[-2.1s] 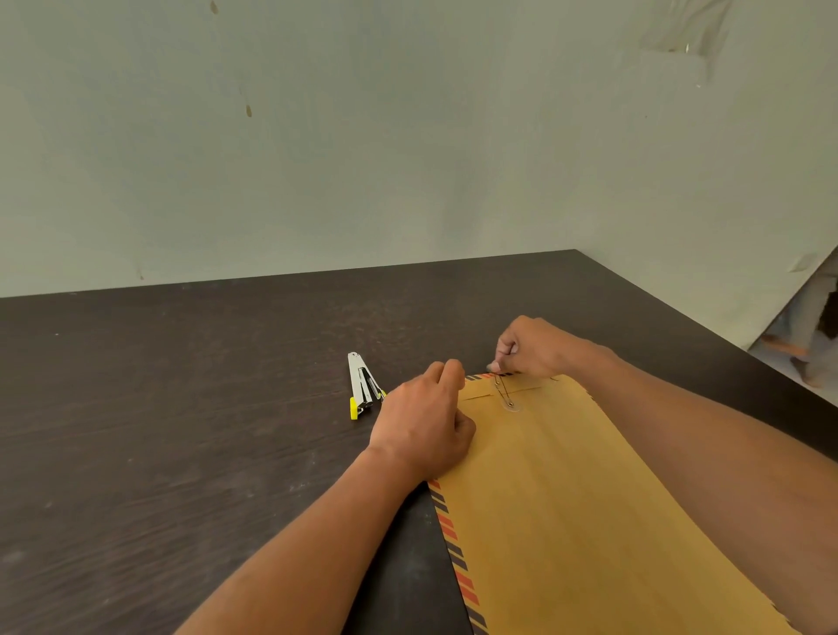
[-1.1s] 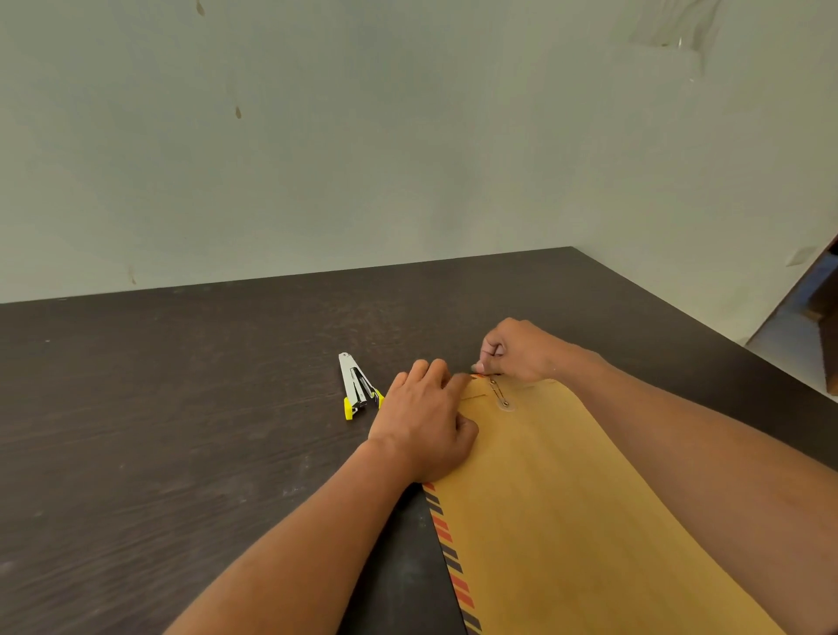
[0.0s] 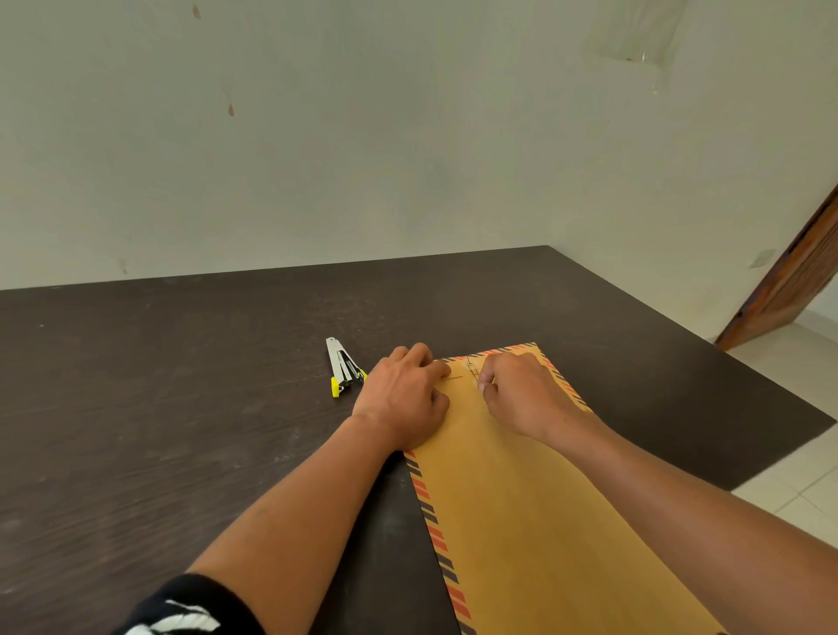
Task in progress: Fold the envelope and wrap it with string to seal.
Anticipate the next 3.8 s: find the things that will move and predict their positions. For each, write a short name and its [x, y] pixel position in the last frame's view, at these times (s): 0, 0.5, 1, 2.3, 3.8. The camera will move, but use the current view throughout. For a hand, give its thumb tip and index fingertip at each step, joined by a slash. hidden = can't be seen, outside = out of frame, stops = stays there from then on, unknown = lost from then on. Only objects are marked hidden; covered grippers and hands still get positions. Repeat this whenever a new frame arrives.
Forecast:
right hand: [488, 383]/[482, 391] [506, 393]/[496, 407] [487, 397]/[479, 408] [472, 359]/[488, 365] [476, 351]/[472, 346]

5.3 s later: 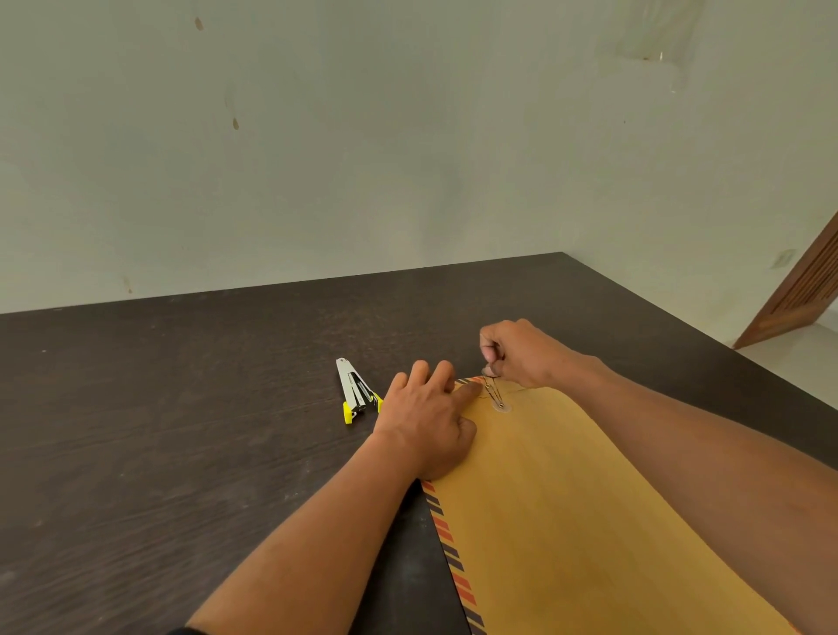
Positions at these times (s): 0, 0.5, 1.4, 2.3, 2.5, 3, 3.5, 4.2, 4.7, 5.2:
left hand: [472, 406]/[477, 370] [459, 406]/[456, 385] [457, 404]/[452, 381] [461, 405]/[458, 376] [467, 406]/[471, 365] [472, 403]/[479, 360] [470, 404]/[477, 369] stops
right hand: [493, 367]/[494, 364] [478, 365]/[478, 365] [495, 390]/[489, 390] [492, 394]/[491, 388] [491, 393]/[489, 391] [491, 393]/[494, 388] [490, 394]/[488, 391] [495, 392]/[495, 389] stops

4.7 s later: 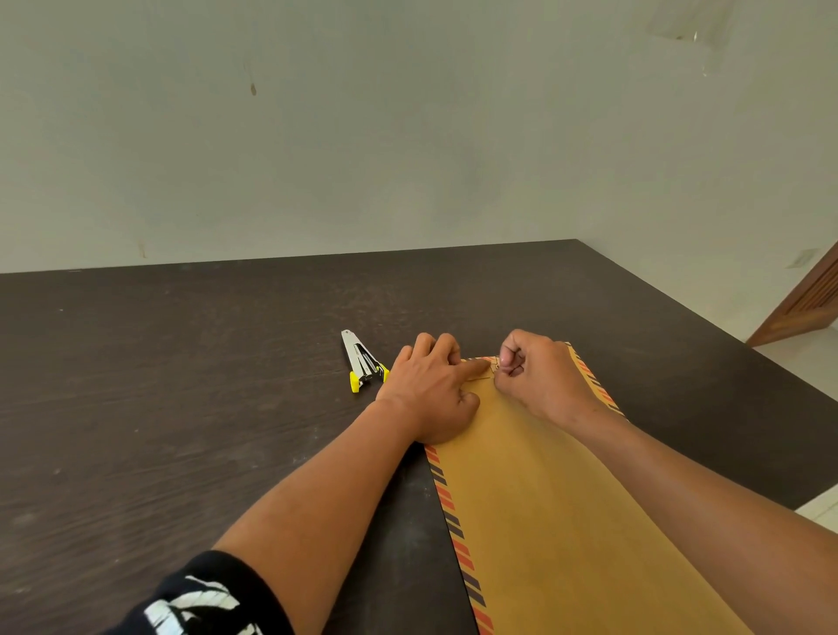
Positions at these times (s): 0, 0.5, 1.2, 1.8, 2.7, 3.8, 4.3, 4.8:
brown airmail envelope with striped border: [559, 479] [559, 480] [559, 479] [558, 480] [558, 487] [556, 485] [556, 489] [540, 489]
left hand: [474, 383]/[487, 349] [475, 385]/[489, 349] [474, 386]/[488, 357] [476, 387]/[495, 358] [477, 385]/[489, 356] [472, 386]/[475, 355] [471, 384]/[477, 362] [478, 396]/[470, 368]
right hand: [502, 376]/[504, 371] [499, 375]/[502, 374] [499, 377]/[505, 374] [513, 378]/[516, 370] [526, 372]/[524, 364] [511, 377]/[508, 381] [564, 381]/[575, 362] [573, 378]/[568, 371]

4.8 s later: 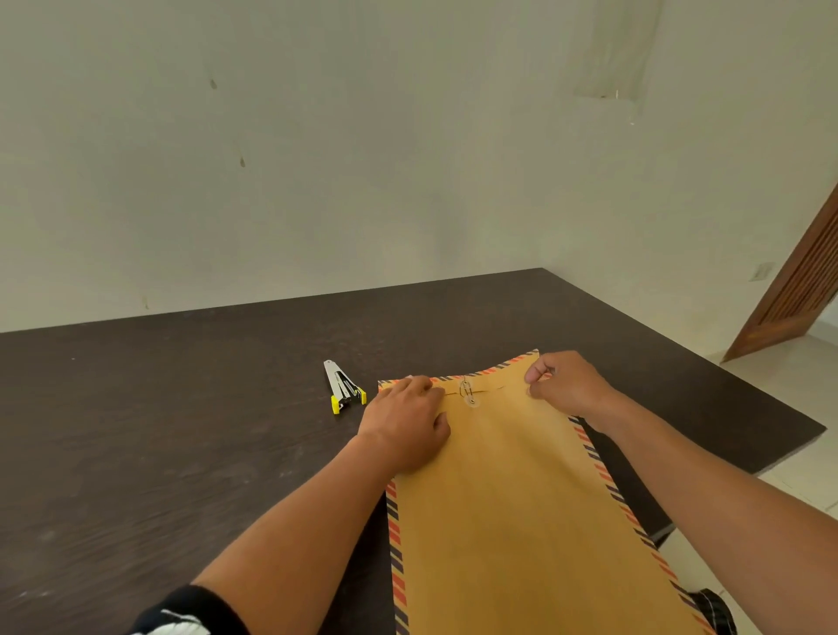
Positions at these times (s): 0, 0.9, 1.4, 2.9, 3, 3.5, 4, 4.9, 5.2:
brown airmail envelope with striped border: [508, 491] [446, 371] [441, 334] [401, 291] [399, 257] [364, 285] [332, 327] stops
silver and yellow stapler: [342, 386] [342, 386] [342, 386] [342, 386] [342, 386] [342, 386] [342, 386] [329, 390] [254, 358]
left hand: [447, 409]/[440, 387] [441, 310]/[447, 329] [296, 243]/[276, 330] [307, 306]/[302, 277] [303, 288]/[304, 262] [284, 304]/[277, 274] [262, 338]/[264, 331] [238, 391]/[230, 353] [168, 386]/[157, 348]
right hand: [531, 389]/[526, 384] [511, 253]/[513, 252] [519, 245]/[534, 245] [497, 261]/[487, 246] [493, 229]/[483, 216] [437, 269]/[430, 261] [399, 316]/[390, 306] [319, 398]/[326, 375] [244, 360]/[255, 351]

